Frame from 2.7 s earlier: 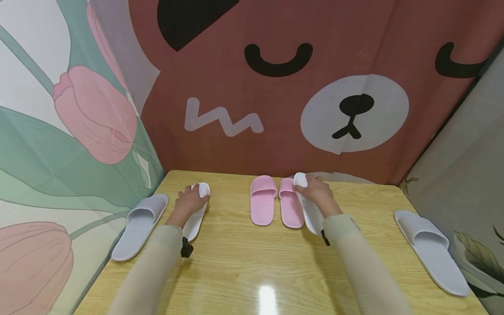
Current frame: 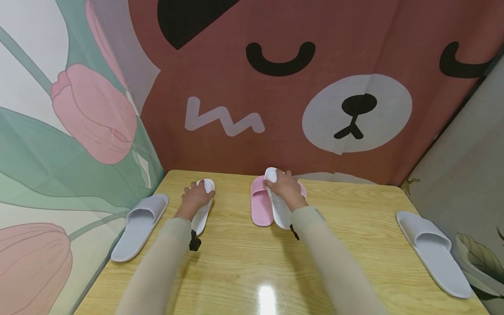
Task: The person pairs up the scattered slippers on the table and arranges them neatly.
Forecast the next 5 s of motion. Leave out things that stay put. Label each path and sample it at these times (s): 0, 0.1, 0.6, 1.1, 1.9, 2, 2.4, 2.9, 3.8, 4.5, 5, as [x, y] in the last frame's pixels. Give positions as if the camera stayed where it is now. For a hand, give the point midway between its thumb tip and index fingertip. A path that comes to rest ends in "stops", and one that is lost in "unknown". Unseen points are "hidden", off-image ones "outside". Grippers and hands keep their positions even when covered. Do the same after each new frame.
white slipper: [280, 198] [280, 198] [274, 197] [271, 196] [262, 193] [261, 193] [256, 193] [251, 193] [246, 195] [240, 196] [238, 198]
right hand: [273, 176] [272, 176] [267, 176] [265, 174] [256, 171] [255, 171] [251, 171] [246, 170] [242, 174] [238, 175] [235, 177]

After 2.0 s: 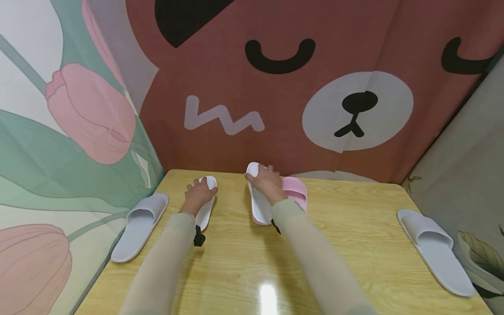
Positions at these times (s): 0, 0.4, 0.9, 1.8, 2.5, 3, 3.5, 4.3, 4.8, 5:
white slipper: [261, 192] [256, 192] [251, 193] [246, 195] [240, 196] [238, 197] [236, 198] stops
right hand: [255, 170] [250, 170] [246, 169] [242, 173] [238, 175] [235, 177] stops

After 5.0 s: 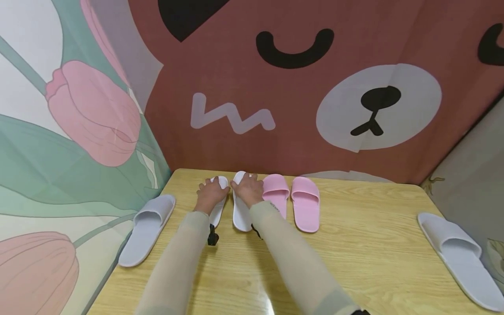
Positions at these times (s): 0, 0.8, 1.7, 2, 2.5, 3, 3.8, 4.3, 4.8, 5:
right hand: [241, 180] [239, 181] [239, 183] [239, 184] [241, 183] [243, 182] [249, 183] [256, 181] [264, 179] [268, 179]

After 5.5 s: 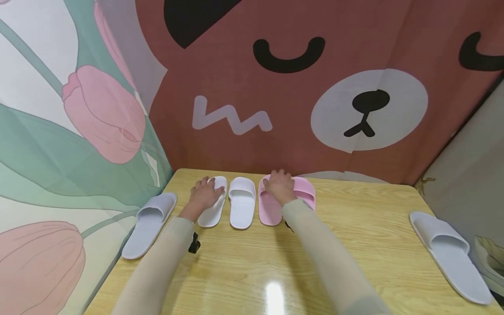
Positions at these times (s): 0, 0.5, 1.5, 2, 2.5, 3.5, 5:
left hand: [220, 182] [219, 183] [213, 187] [209, 189] [208, 189] [202, 192] [192, 194]
right hand: [272, 179] [281, 177] [292, 179] [305, 181] [316, 180] [336, 184] [360, 192]

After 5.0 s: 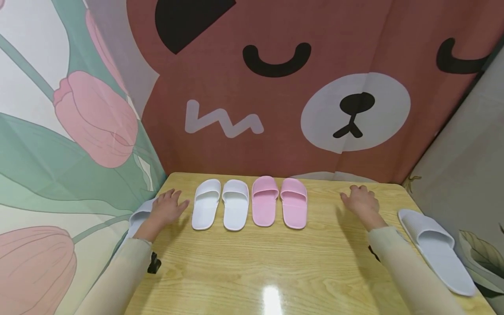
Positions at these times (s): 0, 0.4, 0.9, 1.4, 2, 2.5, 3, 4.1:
left hand: [185, 196] [181, 197] [177, 199] [172, 200] [167, 203] [165, 205] [163, 207] [160, 208]
right hand: [350, 191] [356, 193] [363, 198] unknown

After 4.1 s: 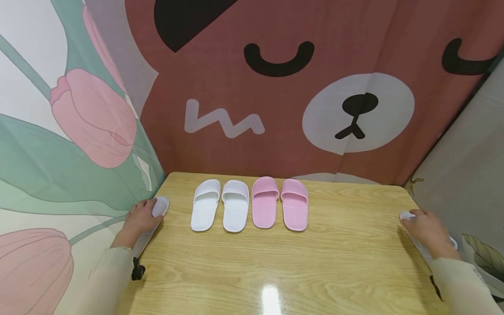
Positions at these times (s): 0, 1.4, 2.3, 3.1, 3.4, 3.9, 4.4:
light gray slipper: [143, 230] [145, 232] [147, 231] [147, 231] [148, 231] [152, 229] [156, 227]
light gray slipper: [438, 253] [437, 253] [437, 253] [437, 255] [438, 255] [432, 250] [423, 245]
left hand: [159, 209] [163, 210] [164, 210] [162, 209] [161, 208] [165, 205] [169, 203]

